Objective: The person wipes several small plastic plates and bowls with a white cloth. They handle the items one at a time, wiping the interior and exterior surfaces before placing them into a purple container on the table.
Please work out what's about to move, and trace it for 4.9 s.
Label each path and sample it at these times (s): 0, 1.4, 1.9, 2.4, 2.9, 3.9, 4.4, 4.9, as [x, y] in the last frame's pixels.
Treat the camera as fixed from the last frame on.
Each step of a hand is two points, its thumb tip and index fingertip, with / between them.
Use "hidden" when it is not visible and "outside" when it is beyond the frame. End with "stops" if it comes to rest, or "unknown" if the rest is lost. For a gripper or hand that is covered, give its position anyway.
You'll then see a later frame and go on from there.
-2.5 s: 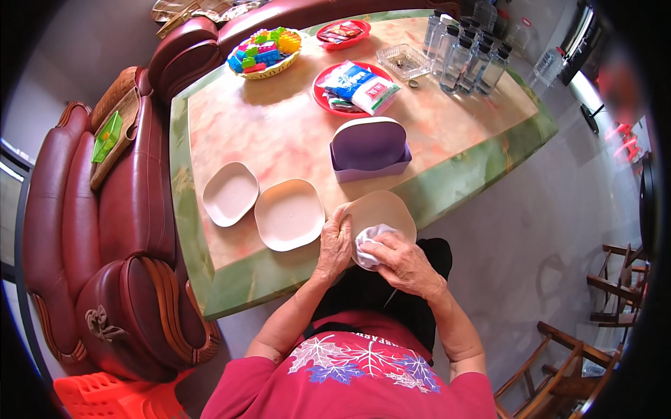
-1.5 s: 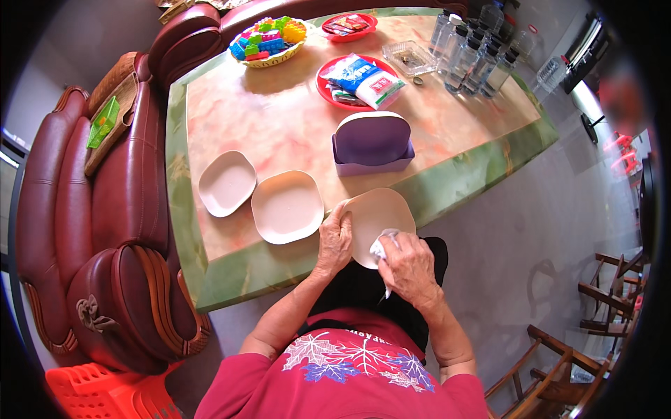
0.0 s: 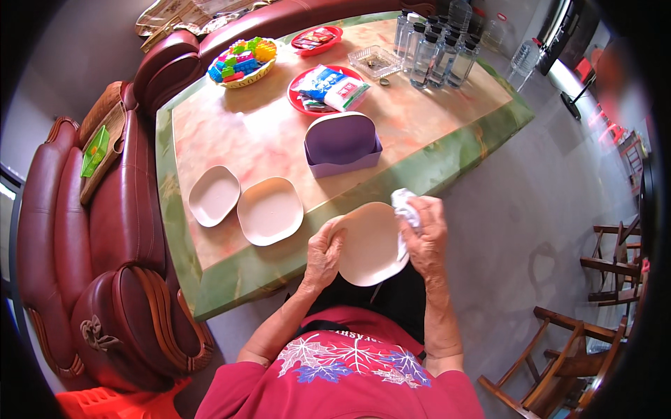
beige square plastic plate: [371, 244] [375, 270] [374, 272] [370, 263] [373, 272] [372, 263] [373, 270] [370, 276]
white cloth: [406, 212] [399, 235] [368, 225] [406, 246] [367, 235] [373, 226] [392, 231] [356, 236]
left hand: [346, 231]/[351, 220] [362, 261]/[368, 255] [364, 260]/[368, 251] [357, 253]/[357, 245] [365, 259]/[365, 252] [366, 249]/[366, 243] [365, 257]/[362, 254] [357, 258]/[362, 252]
right hand: [400, 220]/[408, 198] [389, 243]/[397, 213] [369, 242]/[359, 219] [401, 245]/[406, 224] [373, 249]/[363, 231] [377, 241]/[367, 222] [384, 243]/[386, 222] [359, 253]/[347, 240]

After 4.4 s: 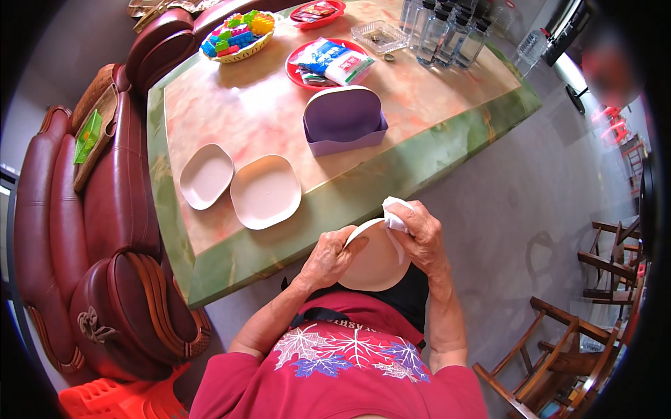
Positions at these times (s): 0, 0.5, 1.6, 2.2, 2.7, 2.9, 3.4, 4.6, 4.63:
beige square plastic plate: [374, 256] [371, 262] [364, 227] [360, 227] [363, 223] [361, 222] [342, 216] stops
white cloth: [396, 215] [358, 220] [380, 197] [361, 188] [342, 207] [322, 227] [372, 206] [364, 198] [364, 199]
left hand: [366, 242]/[363, 238] [358, 243]/[363, 236] [355, 228]/[350, 189] [344, 226]/[336, 192] [339, 241]/[333, 195] [336, 245]/[330, 202] [330, 237]/[319, 192] [329, 228]/[325, 193] [328, 225]/[325, 193]
right hand: [387, 227]/[390, 206] [360, 238]/[348, 224] [376, 208]/[389, 180] [359, 202]/[363, 178] [340, 218]/[341, 195] [330, 241]/[320, 225] [375, 212]/[377, 196] [366, 207]/[370, 186] [362, 210]/[367, 189]

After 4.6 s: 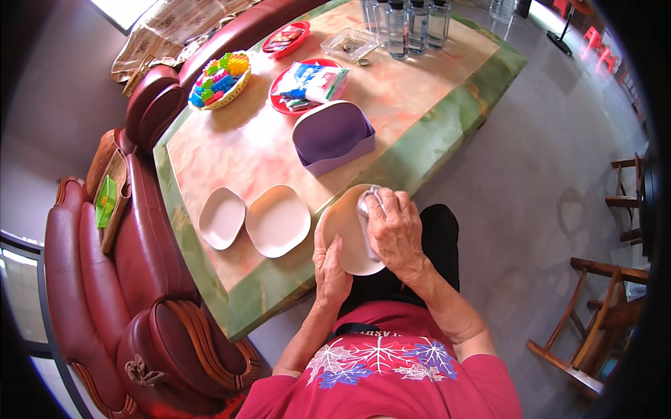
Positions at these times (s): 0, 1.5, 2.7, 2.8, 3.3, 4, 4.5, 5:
beige square plastic plate: [356, 230] [346, 205] [347, 197] [350, 198] [349, 199] [352, 201] stops
white cloth: [369, 206] [366, 183] [354, 229] [359, 226] [358, 227] [381, 193] [364, 237] [381, 191]
left hand: [340, 239]/[331, 210] [328, 212]/[317, 193] [327, 208]/[319, 195] [327, 208]/[322, 194] [334, 213]/[326, 199] [337, 211]/[330, 195] stops
right hand: [371, 217]/[370, 196] [372, 200]/[363, 177] [360, 247]/[350, 228] [366, 239]/[358, 222] [367, 235]/[361, 221] [391, 205]/[377, 191] [371, 248]/[362, 232] [390, 201]/[378, 187]

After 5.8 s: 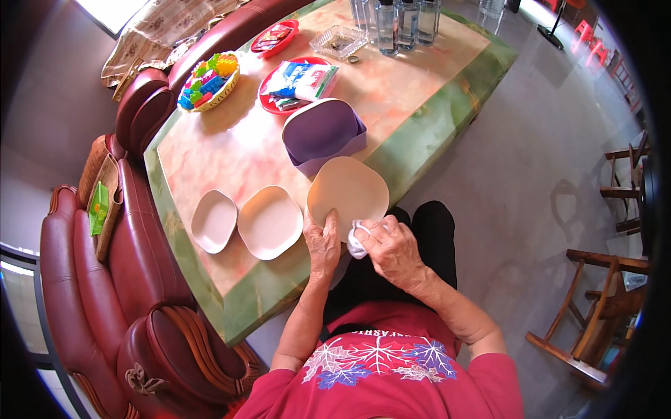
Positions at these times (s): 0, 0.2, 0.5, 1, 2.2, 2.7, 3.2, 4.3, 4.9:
white cloth: [359, 239] [375, 216] [371, 223] [374, 228] [377, 219] [358, 240] [379, 187] [358, 208] [364, 207]
right hand: [370, 244]/[360, 231] [386, 220]/[376, 207] [381, 231]/[370, 215] [383, 233]/[373, 217] [385, 223]/[380, 212] [371, 245]/[361, 229] [392, 196]/[374, 179] [370, 213]/[366, 193] [373, 212]/[368, 193]

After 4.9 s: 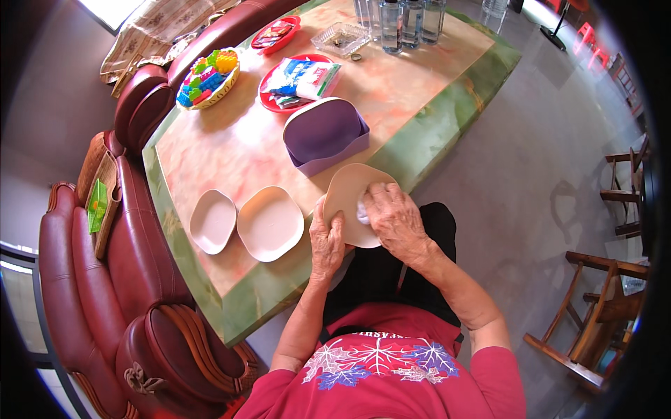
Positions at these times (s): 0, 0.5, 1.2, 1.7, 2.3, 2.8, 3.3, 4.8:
white cloth: [365, 209] [373, 191] [343, 208] [359, 206] [356, 186] [354, 183] [327, 198] [361, 238]
left hand: [340, 212]/[333, 192] [341, 212]/[337, 192] [328, 207]/[334, 195] [325, 205]/[333, 196] [334, 206]/[336, 197] [332, 205]/[337, 197] [325, 205]/[337, 202] [333, 209]/[334, 196]
right hand: [374, 214]/[369, 195] [382, 202]/[380, 179] [351, 226]/[345, 199] [372, 221]/[363, 194] [368, 195]/[364, 169] [367, 192]/[366, 165] [340, 217]/[333, 191] [378, 247]/[366, 232]

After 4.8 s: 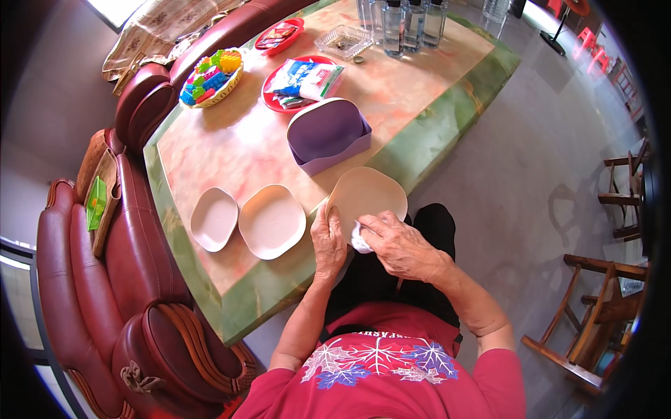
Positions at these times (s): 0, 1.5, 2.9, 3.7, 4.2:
beige square plastic plate: [367, 205] [359, 204] [348, 211] stops
white cloth: [362, 237] [407, 208] [338, 221] [324, 195] [331, 189]
left hand: [335, 208]/[336, 195] [330, 212]/[330, 201] [339, 233]/[327, 210] [354, 239]/[349, 217] [353, 238]/[348, 214]
right hand: [378, 246]/[368, 230] [390, 215]/[395, 196] [344, 237]/[338, 212] [336, 211]/[322, 191] [341, 206]/[330, 183]

